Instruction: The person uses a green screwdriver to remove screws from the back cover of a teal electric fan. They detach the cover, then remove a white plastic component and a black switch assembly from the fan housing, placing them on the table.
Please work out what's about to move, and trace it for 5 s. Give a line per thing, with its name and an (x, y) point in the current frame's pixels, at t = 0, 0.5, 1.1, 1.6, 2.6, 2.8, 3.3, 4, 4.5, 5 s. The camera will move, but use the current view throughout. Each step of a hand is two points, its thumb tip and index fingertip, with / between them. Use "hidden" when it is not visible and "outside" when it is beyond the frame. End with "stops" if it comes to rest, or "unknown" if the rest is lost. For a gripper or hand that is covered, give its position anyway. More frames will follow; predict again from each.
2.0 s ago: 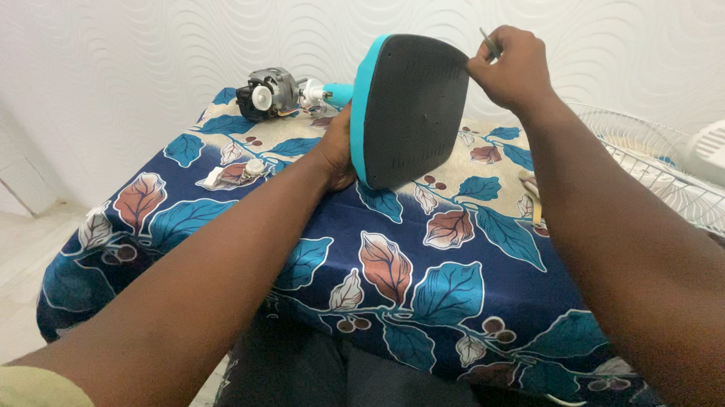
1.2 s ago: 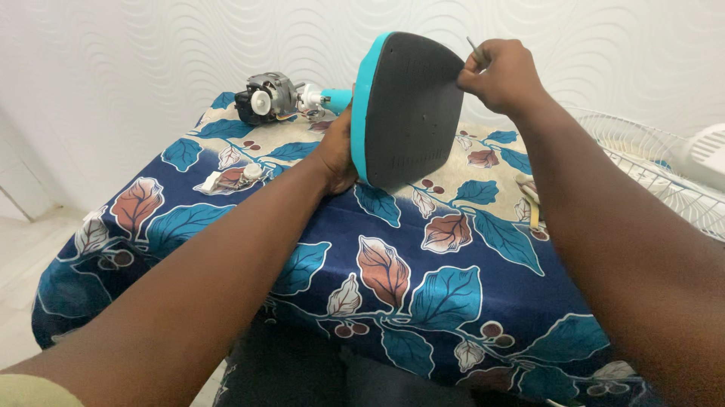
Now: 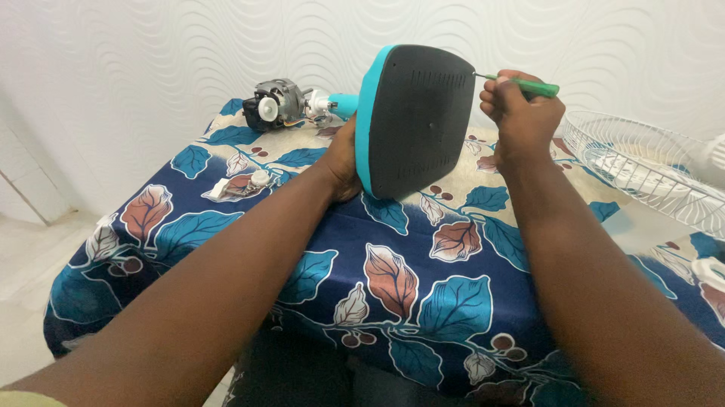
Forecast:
green screwdriver: (523, 85) (526, 79) (527, 83) (528, 83) (525, 71) (523, 78) (512, 78) (511, 77) (528, 81) (520, 90)
right hand: (503, 78)/(502, 74) (507, 72)/(501, 75) (507, 71)/(501, 74) (509, 70)/(502, 77) (499, 65)/(497, 74) (494, 73)/(494, 73) (543, 50)/(492, 72) (513, 62)/(498, 69) (516, 67)/(515, 72) (537, 46)/(508, 71)

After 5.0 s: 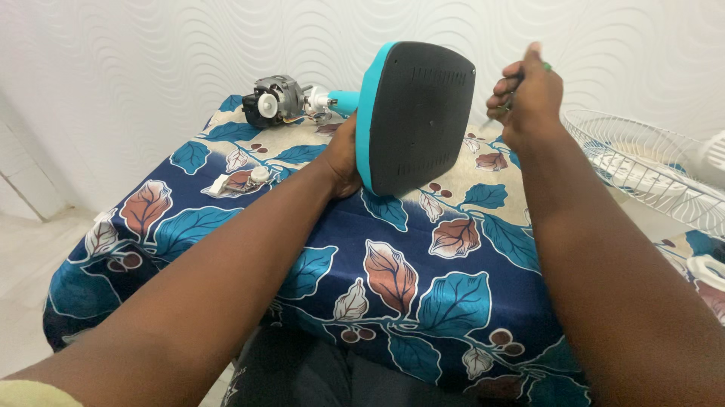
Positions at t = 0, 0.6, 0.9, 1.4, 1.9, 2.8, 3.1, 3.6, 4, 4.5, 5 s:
green screwdriver: (521, 88) (500, 64) (489, 60) (500, 65) (502, 62) (511, 67) (520, 103) (525, 85) stops
left hand: (371, 101)/(404, 112) (371, 100)/(407, 113) (369, 99)/(405, 113) (373, 102)/(405, 112) (373, 99)/(410, 114) (374, 103)/(409, 113) (375, 101)/(410, 113) (379, 101)/(426, 114) (375, 103)/(406, 112) stops
right hand: (538, 44)/(509, 70) (471, 66)/(473, 78) (471, 76)/(481, 75) (477, 73)/(477, 79) (473, 72)/(477, 74) (485, 66)/(486, 69) (555, 73)/(518, 95) (526, 72)/(527, 80) (518, 76)/(525, 79) (514, 81)/(521, 80) (514, 84)/(521, 81)

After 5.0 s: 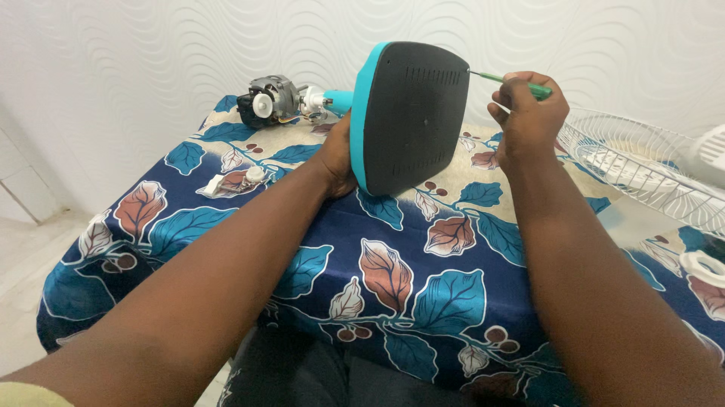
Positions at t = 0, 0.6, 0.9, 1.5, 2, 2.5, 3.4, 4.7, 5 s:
green screwdriver: (517, 85) (518, 78) (504, 77) (507, 83) (497, 60) (478, 52) (501, 89) (524, 86) (524, 84)
left hand: (368, 100)/(401, 113) (371, 101)/(406, 112) (370, 104)/(406, 113) (368, 103)/(403, 113) (366, 102)/(398, 116) (367, 100)/(403, 110) (340, 80)/(397, 92) (368, 147)/(370, 117) (367, 148)/(369, 118)
right hand: (508, 81)/(516, 79) (511, 74)/(518, 69) (509, 65)/(507, 88) (499, 91)/(510, 79) (467, 68)/(475, 78) (466, 62)/(469, 81) (488, 97)/(504, 85) (508, 79)/(510, 77) (506, 77)/(510, 75)

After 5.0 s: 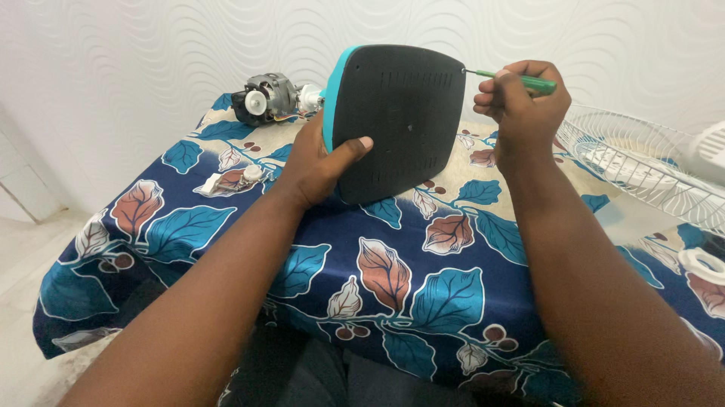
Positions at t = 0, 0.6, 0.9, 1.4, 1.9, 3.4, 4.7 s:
teal electric fan with black base cover: (393, 120) (392, 120) (392, 120) (391, 120) (392, 119) (391, 120) (351, 126)
green screwdriver: (521, 80) (521, 79) (520, 80) (513, 84) (514, 78) (518, 86) (481, 97)
left hand: (364, 145)/(365, 114) (362, 144)/(366, 116) (362, 144)/(365, 114) (363, 143)/(366, 116) (362, 143)/(367, 113) (361, 145)/(366, 114) (406, 83)/(409, 39)
right hand: (503, 73)/(507, 71) (516, 56)/(504, 85) (500, 78)/(504, 67) (510, 71)/(518, 68) (527, 59)/(511, 77) (496, 81)/(489, 75) (461, 86)/(448, 81)

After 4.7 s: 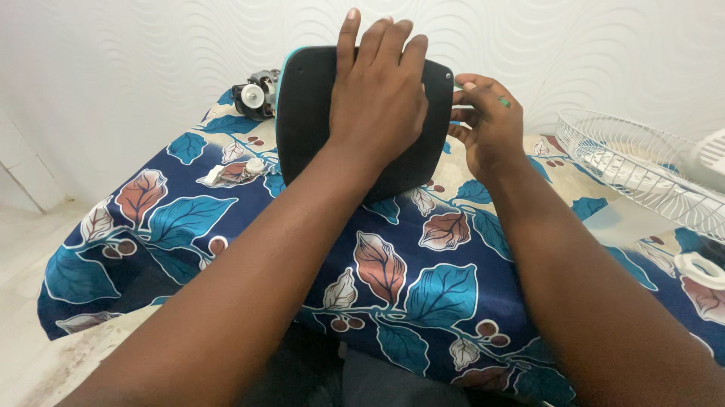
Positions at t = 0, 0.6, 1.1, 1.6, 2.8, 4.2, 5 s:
green screwdriver: (489, 96) (475, 97) (468, 98) (491, 86) (493, 48) (499, 68) (486, 79)
left hand: (416, 80)/(420, 36) (418, 73)/(408, 44) (426, 49)/(404, 30) (423, 45)/(405, 37) (431, 73)/(413, 43) (434, 79)/(413, 50) (436, 75)/(410, 45)
right hand: (471, 85)/(457, 80) (448, 95)/(446, 81) (446, 100)/(444, 85) (493, 69)/(465, 79) (498, 32)/(471, 58) (510, 53)/(480, 70) (495, 63)/(470, 75)

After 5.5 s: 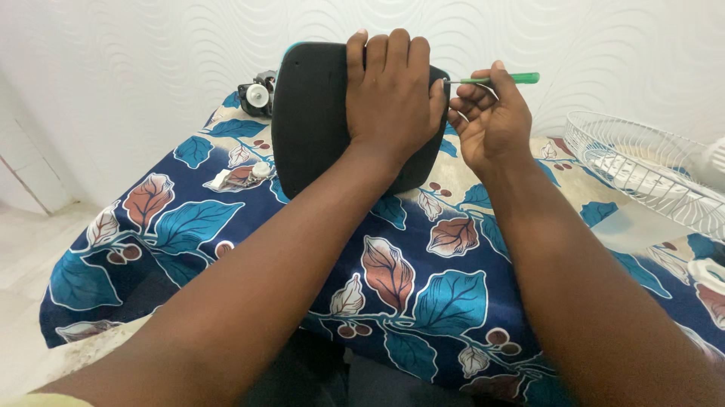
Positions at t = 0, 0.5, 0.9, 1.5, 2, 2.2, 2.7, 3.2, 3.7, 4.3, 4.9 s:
green screwdriver: (498, 79) (496, 90) (506, 92) (500, 96) (496, 96) (483, 96) (499, 99) (498, 97) (490, 100) (506, 73) (500, 65)
right hand: (501, 68)/(480, 79) (497, 77)/(478, 82) (492, 83)/(490, 80) (480, 85)/(481, 82) (480, 71)/(469, 78) (471, 94)/(479, 76) (481, 87)/(489, 80) (479, 74)/(483, 85) (466, 94)/(467, 92) (478, 68)/(488, 69) (483, 57)/(476, 67)

